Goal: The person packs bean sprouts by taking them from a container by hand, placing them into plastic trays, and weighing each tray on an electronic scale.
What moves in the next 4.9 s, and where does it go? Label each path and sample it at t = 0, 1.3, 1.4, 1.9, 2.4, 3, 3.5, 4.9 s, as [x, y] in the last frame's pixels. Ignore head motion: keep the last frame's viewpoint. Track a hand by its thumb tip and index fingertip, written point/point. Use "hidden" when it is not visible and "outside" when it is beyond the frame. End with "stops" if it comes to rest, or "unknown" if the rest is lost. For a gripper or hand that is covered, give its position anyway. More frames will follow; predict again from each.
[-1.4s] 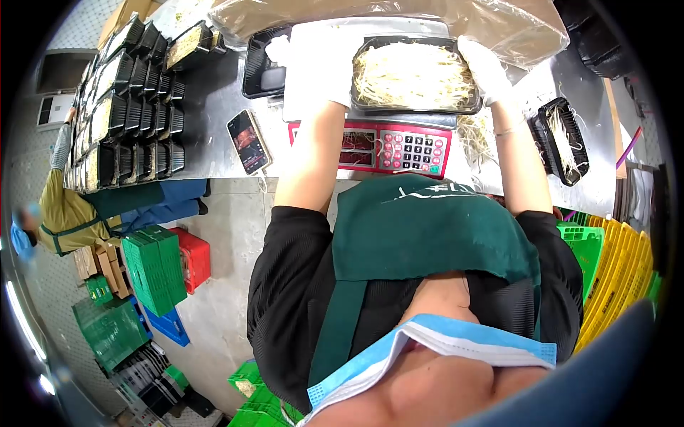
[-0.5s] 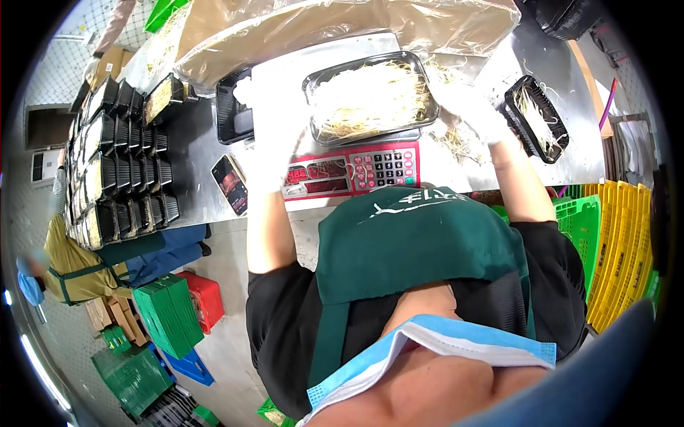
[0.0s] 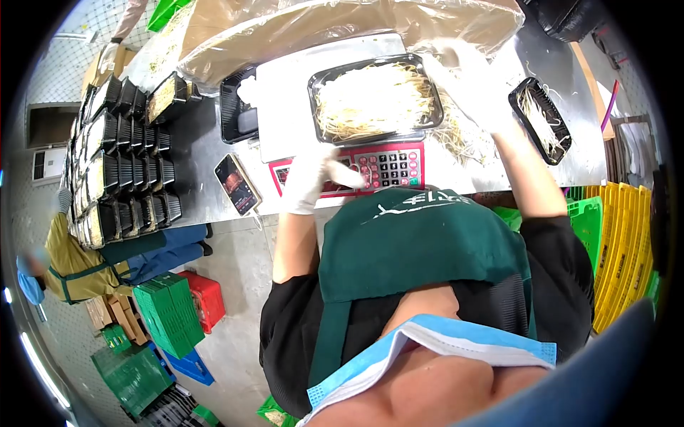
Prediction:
black plastic tray filled with sprouts: [375, 99] [151, 90] [154, 91] [154, 91] hidden hidden hidden hidden
large clump of bean sprouts: hidden hidden hidden hidden [528, 262] [528, 262] [528, 262] [513, 243]
left hand: [339, 149]/[351, 155] [150, 103]/[159, 103] [161, 112]/[158, 111] [485, 237]/[497, 217] [522, 259]/[525, 239] [521, 271]/[528, 253] [527, 269]/[533, 256] [526, 258]/[525, 251]
right hand: [419, 74]/[429, 64] [507, 135]/[513, 116] [512, 144]/[518, 125] [552, 291]/[558, 275] [540, 295]/[548, 289] [488, 309]/[510, 302] [492, 299]/[502, 291] [543, 247]/[532, 252]

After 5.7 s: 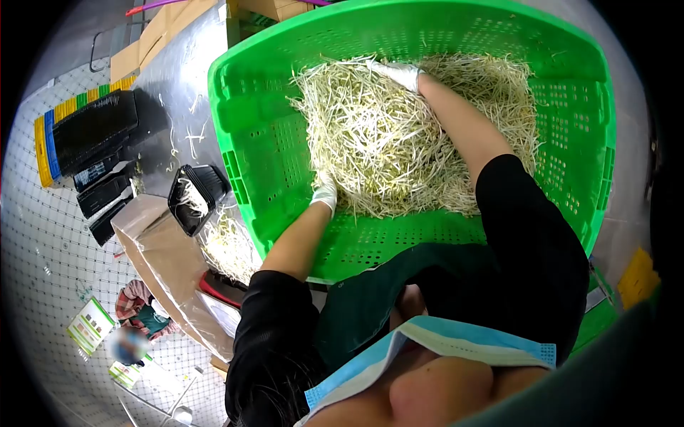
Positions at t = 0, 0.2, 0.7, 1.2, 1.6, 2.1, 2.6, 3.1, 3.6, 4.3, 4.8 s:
large clump of bean sprouts: [369, 136] [368, 136] [367, 138] [375, 136] [383, 133] [381, 134] [379, 131] [378, 131] [425, 97] [369, 170] hidden
left hand: [325, 160]/[340, 165] [325, 165]/[341, 168] [331, 171]/[339, 176] [332, 156]/[345, 160] [324, 160]/[350, 165] [321, 146]/[348, 143] [324, 137]/[352, 133] [326, 139]/[351, 134] [312, 111]/[337, 104] [314, 240]/[310, 233] [304, 237]/[301, 235]
right hand: [366, 64]/[376, 63] [365, 55]/[373, 57] [367, 84]/[364, 79] [397, 96]/[395, 93] [406, 82]/[399, 76] [404, 97]/[401, 88] [414, 103]/[410, 91] unknown

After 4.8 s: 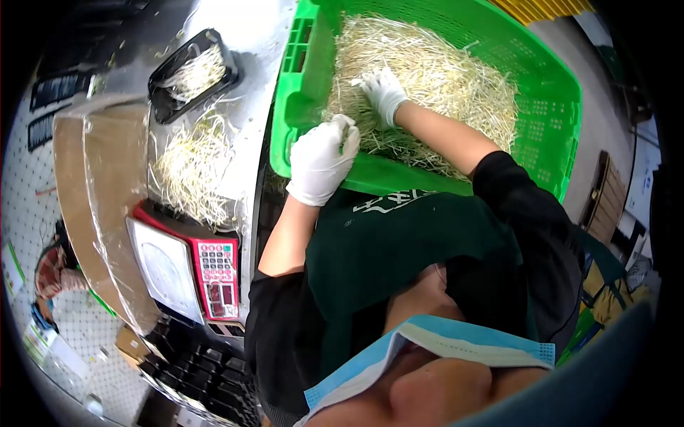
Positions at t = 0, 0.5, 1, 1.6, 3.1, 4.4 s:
black plastic tray: [193, 76] [193, 76] [193, 76] [193, 76] [193, 76] [182, 114]
handful of bean sprouts: [376, 70] [385, 77] [447, 56] [424, 80] [427, 90] [462, 92]
left hand: [354, 131]/[349, 130] [268, 188]/[263, 187] [225, 165]/[216, 159] [413, 114]/[405, 73] [380, 136]/[388, 110] [146, 175]/[145, 146]
right hand: [382, 120]/[364, 90] [406, 115]/[390, 78] [469, 69]/[468, 39] [436, 100]/[434, 52] [432, 105]/[454, 63] [458, 119]/[462, 68]

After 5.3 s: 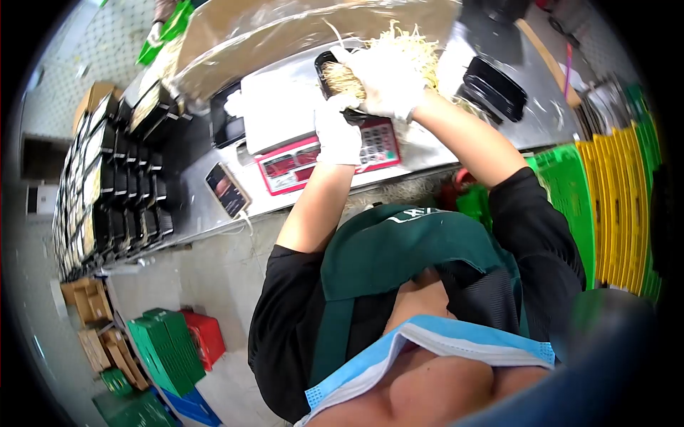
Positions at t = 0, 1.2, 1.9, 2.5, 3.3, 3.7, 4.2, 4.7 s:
black plastic tray: [351, 83] [333, 84] stops
handful of bean sprouts: [385, 64] [344, 72] [350, 68] [361, 62] [336, 73] [338, 70] [346, 70] [347, 71]
small tuft of bean sprouts: hidden hidden [370, 42] [504, 60] [482, 56] [465, 54] stops
left hand: [349, 95]/[337, 76] [350, 93]/[329, 65] [368, 82]/[342, 54] [371, 78]/[358, 61] [286, 60]/[284, 51] [332, 106]/[298, 63] [359, 85]/[336, 57] [358, 91]/[331, 57]
right hand: [350, 93]/[340, 51] [376, 75]/[342, 45] [376, 66]/[352, 29] [502, 69]/[496, 51] [443, 57]/[440, 38] [358, 25]/[344, 17] [363, 71]/[344, 51] [374, 59]/[360, 51]

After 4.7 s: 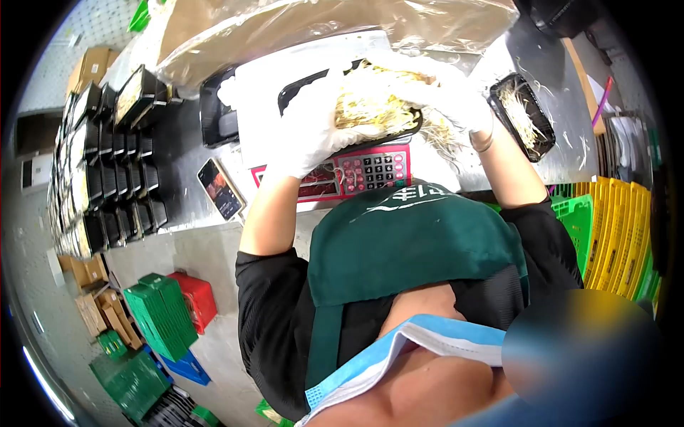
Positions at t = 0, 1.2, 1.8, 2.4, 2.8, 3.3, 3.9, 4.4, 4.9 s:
handful of bean sprouts: [366, 100] [369, 101] [355, 110] [355, 109] [359, 106] [363, 105] [368, 101] [348, 115] [354, 108]
left hand: [375, 128]/[346, 73] [382, 135]/[362, 90] [258, 126]/[238, 93] [367, 124]/[349, 74] [367, 123]/[343, 73] [369, 128]/[344, 75] [372, 123]/[348, 72] [314, 95]/[310, 62] [368, 134]/[346, 90]
right hand: [403, 92]/[387, 72] [514, 70]/[506, 58] [520, 101]/[515, 85] [375, 108]/[357, 75] [406, 99]/[390, 81] [421, 86]/[411, 75] [570, 95]/[555, 79] [520, 93]/[514, 75] [358, 112]/[350, 78]

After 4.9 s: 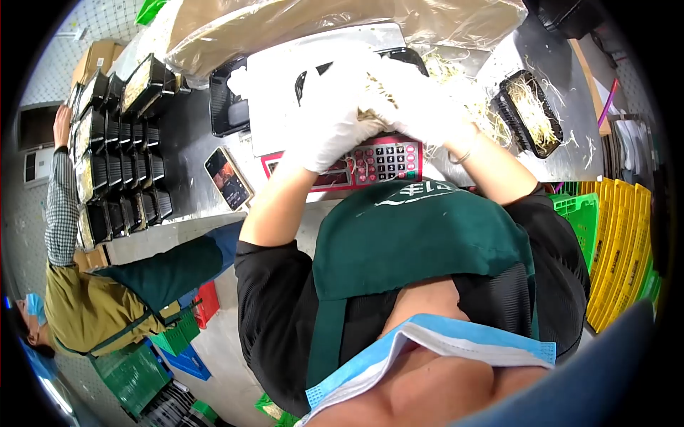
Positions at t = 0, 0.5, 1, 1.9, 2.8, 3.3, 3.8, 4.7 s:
black plastic tray: [530, 113] [530, 113] [530, 113] [530, 113] [488, 115] [471, 120] [454, 94] [434, 88]
handful of bean sprouts: [371, 94] [387, 92] [370, 95] [367, 95] [358, 98] stops
small tuft of bean sprouts: [531, 112] [531, 112] [531, 112] [531, 112] [489, 116] [472, 118] [454, 90] [433, 83]
left hand: [383, 121]/[362, 78] [381, 117]/[366, 76] [359, 109]/[341, 68] [372, 114]/[338, 61] [497, 128]/[493, 128] [475, 135]/[472, 127] [465, 112]/[456, 101] [450, 109]/[444, 105]
right hand: [374, 98]/[366, 65] [495, 127]/[504, 104] [424, 144]/[418, 113] [596, 135]/[606, 145] [526, 102]/[527, 84] [525, 62]/[530, 51] [561, 34]/[557, 33] [563, 29]/[559, 26]

